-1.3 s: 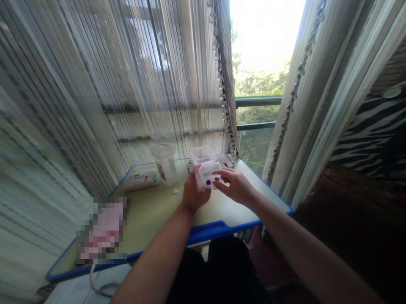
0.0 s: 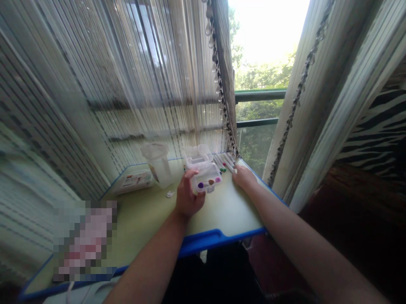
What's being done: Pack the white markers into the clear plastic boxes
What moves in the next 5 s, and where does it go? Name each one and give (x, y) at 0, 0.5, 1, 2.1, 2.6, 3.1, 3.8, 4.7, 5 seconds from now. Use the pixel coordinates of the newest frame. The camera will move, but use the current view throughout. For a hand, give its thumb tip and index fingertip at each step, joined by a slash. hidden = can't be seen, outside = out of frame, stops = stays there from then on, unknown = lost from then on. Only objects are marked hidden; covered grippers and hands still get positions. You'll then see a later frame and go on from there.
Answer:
white marker with yellow cap: (231, 164) (249, 166) (209, 188) (203, 184) (204, 184) (204, 183) (204, 184) (209, 186) (209, 186)
white marker with magenta cap: hidden hidden hidden (229, 159) (233, 160) (239, 163) (236, 144) (218, 188) (212, 180)
right hand: (234, 172)/(233, 170) (266, 168)/(264, 159) (204, 196)/(203, 188) (231, 164)/(228, 162) (232, 169)/(231, 163) (240, 168)/(240, 169) (231, 156)/(231, 154) (211, 190)/(204, 179) (209, 187)/(203, 171)

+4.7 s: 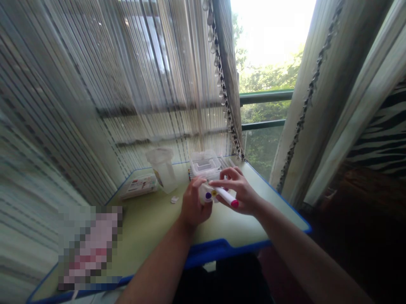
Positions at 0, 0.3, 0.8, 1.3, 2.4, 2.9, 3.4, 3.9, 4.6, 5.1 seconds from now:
white marker with magenta cap: (224, 195) (218, 186) (215, 186) (215, 186) (211, 184) (208, 184) hidden hidden hidden (207, 185)
white marker with cyan cap: (231, 162) (231, 162) (231, 162) hidden (237, 161) (238, 171) (218, 181) (212, 187) (213, 190) (218, 189)
left hand: (212, 197)/(207, 181) (212, 196)/(207, 180) (213, 198)/(208, 181) (214, 197)/(207, 180) (204, 197)/(210, 182) (202, 197)/(206, 181) (209, 196)/(208, 183) (211, 198)/(209, 183) (214, 200)/(212, 181) (215, 199)/(207, 179)
right hand: (216, 197)/(209, 186) (215, 194)/(208, 177) (219, 189)/(210, 186) (218, 185)/(214, 183) (246, 163)/(245, 161) (255, 161)/(259, 157) (224, 185)/(222, 171) (216, 191)/(212, 185) (216, 191)/(209, 188) (210, 188)/(206, 183)

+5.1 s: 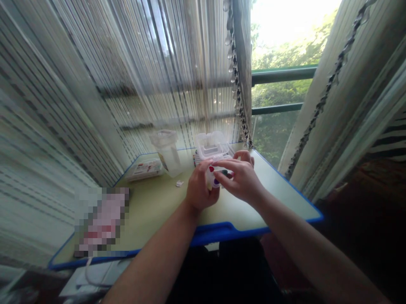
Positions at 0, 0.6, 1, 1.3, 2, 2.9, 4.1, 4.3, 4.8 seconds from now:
clear plastic marker box: (217, 171) (219, 172) (219, 173) (219, 172) (215, 172) (216, 168) (214, 168) (216, 169) (206, 165)
white marker with purple cap: (216, 182) (220, 183) (218, 182) (218, 182) (212, 181) (211, 178) (210, 178) (211, 178) (200, 173)
white marker with yellow cap: hidden hidden hidden hidden (219, 179) (218, 176) (217, 175) (217, 175) (207, 171)
white marker with magenta cap: (212, 169) (218, 177) (218, 177) (218, 176) (213, 176) (211, 173) (210, 172) (212, 172) (201, 168)
white marker with cyan cap: (225, 172) hidden hidden hidden (221, 173) (219, 169) (218, 169) (219, 170) (208, 165)
white marker with green cap: hidden hidden hidden hidden hidden (232, 157) (232, 178) (211, 200) (222, 188)
left hand: (220, 183)/(213, 162) (222, 184)/(218, 163) (222, 184)/(216, 163) (222, 183)/(216, 162) (217, 184)/(208, 162) (210, 182)/(206, 160) (209, 182)/(206, 159) (209, 182)/(206, 160) (201, 180)/(194, 158)
right hand: (216, 172)/(211, 167) (222, 175)/(214, 176) (220, 176)/(214, 177) (221, 175)/(214, 176) (230, 170)/(222, 165) (236, 164)/(235, 163) (238, 165)/(234, 161) (227, 176)/(218, 171) (226, 177)/(220, 179)

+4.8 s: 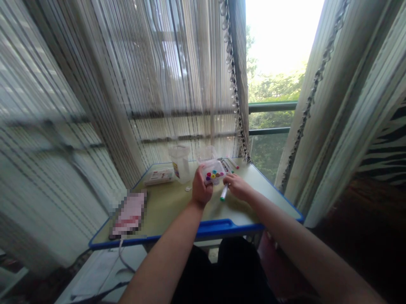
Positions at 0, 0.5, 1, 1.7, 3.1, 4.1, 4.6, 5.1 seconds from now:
white marker with green cap: (225, 191) (254, 163) (222, 171) (223, 173) (222, 168) (222, 172) (223, 175) hidden
white marker with blue cap: (227, 164) (227, 164) hidden hidden (230, 162) (232, 164) (223, 169) (214, 173)
left hand: (208, 184)/(204, 166) (211, 184)/(208, 167) (214, 182)/(210, 166) (217, 183)/(212, 167) (211, 182)/(210, 165) (211, 184)/(210, 167) (211, 185)/(209, 167) (216, 182)/(211, 167)
right hand: (228, 184)/(223, 186) (246, 162)/(241, 162) (220, 175)/(221, 173) (225, 174)/(223, 175) (230, 173)/(231, 172) (251, 168)/(244, 166) (231, 171)/(229, 168) (213, 178)/(211, 175)

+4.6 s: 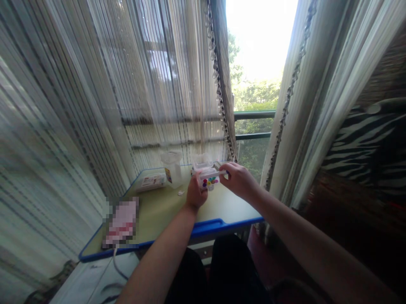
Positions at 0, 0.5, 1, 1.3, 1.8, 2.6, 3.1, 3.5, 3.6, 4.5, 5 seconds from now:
clear plastic marker box: (209, 179) (205, 179) (206, 179) (206, 179) (210, 178) (209, 178) (212, 179) (213, 180) (212, 179) (219, 183) (219, 183)
white marker with purple cap: (204, 186) hidden hidden hidden (205, 186) (205, 185) (208, 187) (208, 187) (208, 187) (215, 188) (214, 189)
white marker with yellow cap: (209, 184) hidden hidden hidden (210, 184) (210, 183) (212, 185) (213, 186) (213, 185) (220, 187) (219, 189)
white marker with magenta cap: (205, 182) hidden hidden hidden (208, 180) (208, 180) (211, 181) (211, 182) (211, 182) (218, 183) (217, 185)
white marker with cyan cap: (210, 180) hidden hidden hidden (213, 179) (212, 179) (214, 180) (215, 181) (215, 181) (223, 182) (222, 184)
white marker with green cap: (214, 179) hidden hidden hidden (216, 178) (216, 177) (218, 178) (219, 179) (219, 179) (227, 182) hidden
white marker with blue cap: (214, 174) (206, 178) (206, 180) (205, 181) (204, 181) (204, 181) (207, 183) (208, 183) (207, 183) (214, 184) (213, 185)
white marker with green cap: (218, 166) (218, 166) (218, 166) (218, 166) (218, 166) (220, 168) (222, 170) (229, 167) (229, 162) (234, 183) (226, 182)
left hand: (203, 189)/(201, 172) (207, 186)/(202, 172) (208, 188)/(203, 173) (208, 187)/(204, 173) (204, 189)/(203, 172) (204, 188)/(204, 172) (206, 190)/(211, 179) (208, 191)/(211, 180) (207, 190)/(210, 179) (215, 191)/(216, 178) (215, 191)/(215, 178)
right hand: (221, 175)/(219, 172) (205, 182)/(203, 179) (206, 185)/(203, 183) (206, 185)/(202, 183) (226, 164)/(223, 163) (221, 175)/(219, 171) (223, 176)/(225, 176) (232, 169)/(234, 173) (237, 164)/(237, 168) (241, 181)/(238, 179) (230, 182)/(227, 179)

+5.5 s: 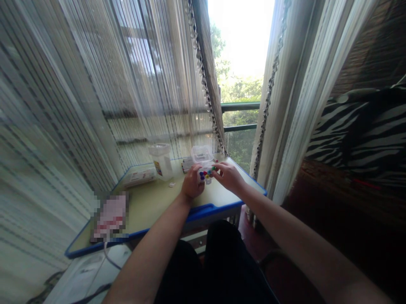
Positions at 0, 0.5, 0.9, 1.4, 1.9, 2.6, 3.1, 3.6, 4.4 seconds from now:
white marker with magenta cap: (206, 173) (205, 174) (204, 173) (198, 170) (199, 170) (200, 170) (201, 171) hidden hidden
white marker with blue cap: (202, 174) (201, 174) (201, 174) (194, 172) (196, 172) (197, 172) (198, 173) (197, 174) hidden
white marker with green cap: (211, 168) (210, 169) (210, 169) (203, 166) (204, 166) (205, 166) (205, 168) hidden hidden
white marker with red cap: (212, 158) (212, 158) (212, 158) (212, 158) (213, 161) (216, 158) (221, 158) (207, 166) (200, 169)
left hand: (204, 180)/(203, 167) (204, 180)/(203, 167) (203, 180)/(202, 167) (196, 179)/(194, 165) (198, 179)/(197, 165) stops
right hand: (212, 172)/(210, 169) (211, 172)/(210, 169) (211, 170)/(210, 168) (220, 160)/(218, 160) (213, 164)/(212, 159) (219, 159)/(217, 158) (235, 152)/(234, 154) (215, 166)/(213, 165) (200, 170)/(198, 169)

